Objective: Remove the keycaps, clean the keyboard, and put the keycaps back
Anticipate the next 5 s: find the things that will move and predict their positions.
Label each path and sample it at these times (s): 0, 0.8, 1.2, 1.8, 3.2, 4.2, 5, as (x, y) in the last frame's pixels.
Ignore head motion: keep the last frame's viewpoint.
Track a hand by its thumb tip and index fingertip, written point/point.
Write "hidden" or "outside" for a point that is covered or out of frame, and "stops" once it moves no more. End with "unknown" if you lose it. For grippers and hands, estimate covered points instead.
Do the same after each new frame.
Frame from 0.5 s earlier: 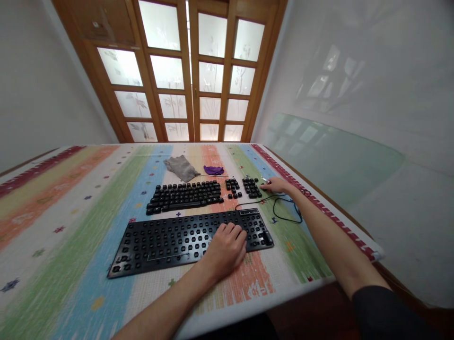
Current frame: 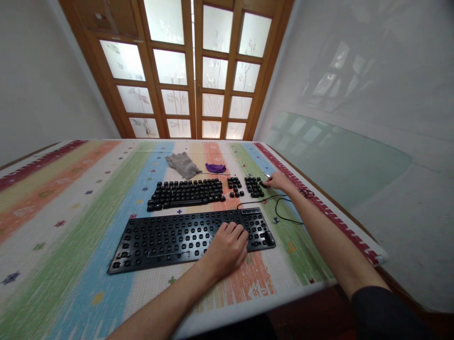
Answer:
keycap puller with dark handle: (269, 178) (266, 176) (265, 177) (263, 177) (268, 228) (266, 233) (269, 231)
right hand: (264, 183)/(267, 187) (264, 182)/(265, 187) (262, 182)/(266, 187) (261, 181)/(265, 186) (265, 233)/(272, 236) (266, 234)/(268, 235) (265, 236)/(271, 241)

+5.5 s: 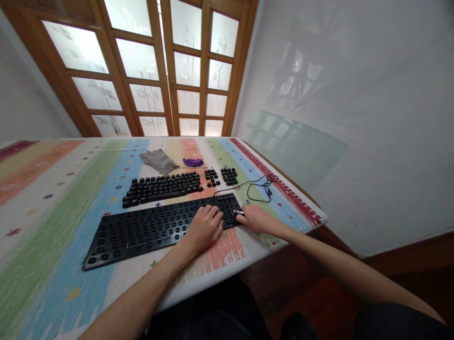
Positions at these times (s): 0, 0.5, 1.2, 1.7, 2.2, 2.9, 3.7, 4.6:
keycap puller with dark handle: (238, 212) (239, 212) (246, 195) (245, 175) (243, 174) (241, 174) (246, 174) (183, 203)
black keycap: (236, 216) (237, 217) (242, 196) (240, 180) (237, 180) (238, 181) (237, 180) hidden
left hand: (222, 222)/(222, 220) (222, 222)/(222, 220) (221, 222)/(222, 220) (221, 223)/(221, 222) (221, 223)/(221, 222) (221, 223)/(221, 222) (222, 223)/(222, 221) (179, 207)/(185, 205)
right hand: (237, 215)/(243, 218) (238, 215)/(243, 217) (242, 198)/(248, 203) (240, 180)/(244, 182) (238, 179)/(243, 181) (239, 178)/(241, 179) (239, 177)/(243, 179) (185, 206)/(182, 212)

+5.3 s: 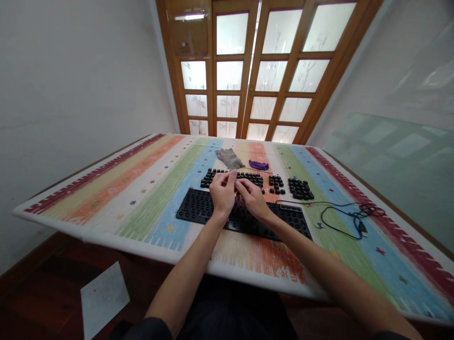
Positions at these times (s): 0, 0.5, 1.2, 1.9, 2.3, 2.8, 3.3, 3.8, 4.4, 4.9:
keycap puller with dark handle: (233, 182) (222, 181) (205, 194) (213, 185) (195, 158) (192, 165) (190, 166) (194, 166) (194, 168) (193, 170)
purple cleaning cloth: (258, 165) (258, 165) (258, 165) (258, 165) (258, 165) (258, 165) (252, 161) (254, 162) (234, 163) (190, 188)
left hand: (235, 172)/(237, 176) (222, 172)/(224, 173) (208, 193)/(210, 195) (216, 186)/(218, 186) (200, 161)/(202, 160) (193, 166)/(194, 163) (192, 166)/(192, 160) (196, 167)/(196, 166) (197, 165)/(196, 170) (189, 167)/(191, 171)
right hand: (236, 183)/(231, 187) (227, 187)/(226, 184) (225, 209)/(222, 200) (238, 221)/(233, 215) (246, 212)/(243, 215) (249, 182)/(249, 185) (252, 164)/(254, 164) (256, 163)/(257, 163) (240, 162)/(235, 164) (196, 186)/(193, 187)

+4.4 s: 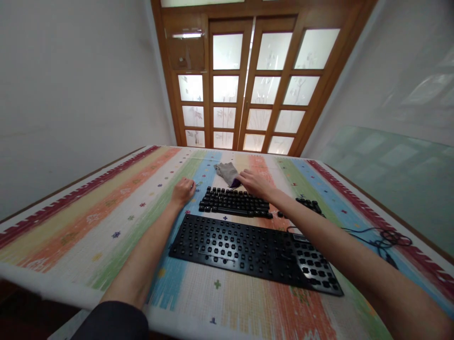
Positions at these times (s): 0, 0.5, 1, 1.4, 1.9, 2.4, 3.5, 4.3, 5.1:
purple cleaning cloth: (236, 182) (187, 216) (186, 223) (184, 221) (182, 222) (181, 225) (178, 229) (169, 247) (171, 245)
left hand: (195, 184)/(193, 189) (186, 188)/(188, 192) (194, 199)/(194, 204) (194, 202)/(193, 205) (193, 202)/(194, 205) (194, 202)/(195, 205) (196, 202)/(195, 207) stops
right hand: (244, 181)/(238, 183) (194, 212)/(191, 213) (192, 222)/(192, 224) (194, 222)/(193, 222) (192, 221)/(189, 222) (192, 222)/(190, 223) (192, 232)/(183, 237) (178, 267)/(176, 266) (184, 250)/(182, 250)

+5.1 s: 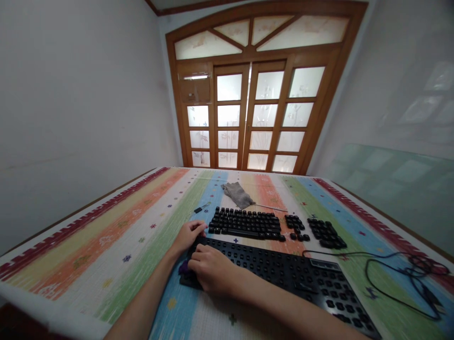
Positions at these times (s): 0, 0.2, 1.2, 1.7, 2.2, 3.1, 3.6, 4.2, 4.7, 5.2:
purple cleaning cloth: (184, 269) (184, 270) (187, 274) (185, 277) (184, 262) (182, 255) (178, 272) (191, 249) (205, 244) (204, 241)
left hand: (208, 225)/(207, 231) (208, 226)/(207, 231) (209, 227)/(207, 231) (209, 230)/(208, 231) (209, 230)/(208, 230) (209, 231)/(208, 231) (212, 238)/(210, 232) (207, 228)/(208, 228) stops
right hand: (196, 276)/(194, 276) (198, 278)/(194, 279) (202, 272)/(196, 275) (199, 279)/(194, 280) (200, 263)/(197, 268) (196, 256)/(189, 258) (188, 272)/(185, 274) (200, 245)/(197, 246) (212, 239)/(208, 236) (206, 249)/(205, 250)

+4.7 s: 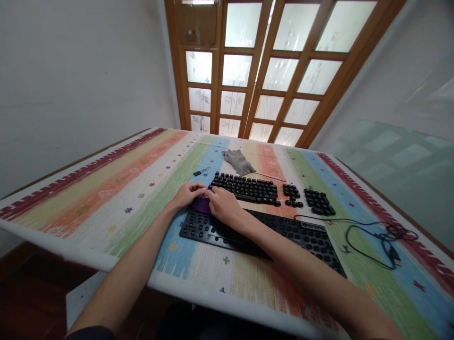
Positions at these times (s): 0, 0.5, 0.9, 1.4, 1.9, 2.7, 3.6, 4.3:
purple cleaning cloth: (203, 203) (202, 200) (206, 200) (206, 200) (211, 202) (217, 203) (219, 206) (220, 207)
left hand: (207, 190)/(207, 190) (207, 192)/(207, 190) (209, 194)/(208, 192) (209, 195)/(209, 194) (209, 196)/(209, 194) (213, 200)/(210, 197) (217, 206)/(215, 201) (217, 207)/(220, 208)
right hand: (211, 199)/(207, 197) (204, 208)/(203, 208) (206, 207)/(203, 209) (208, 209)/(204, 209) (211, 213)/(208, 210) (223, 210)/(222, 214) (225, 211)/(222, 209) (225, 210)/(220, 206)

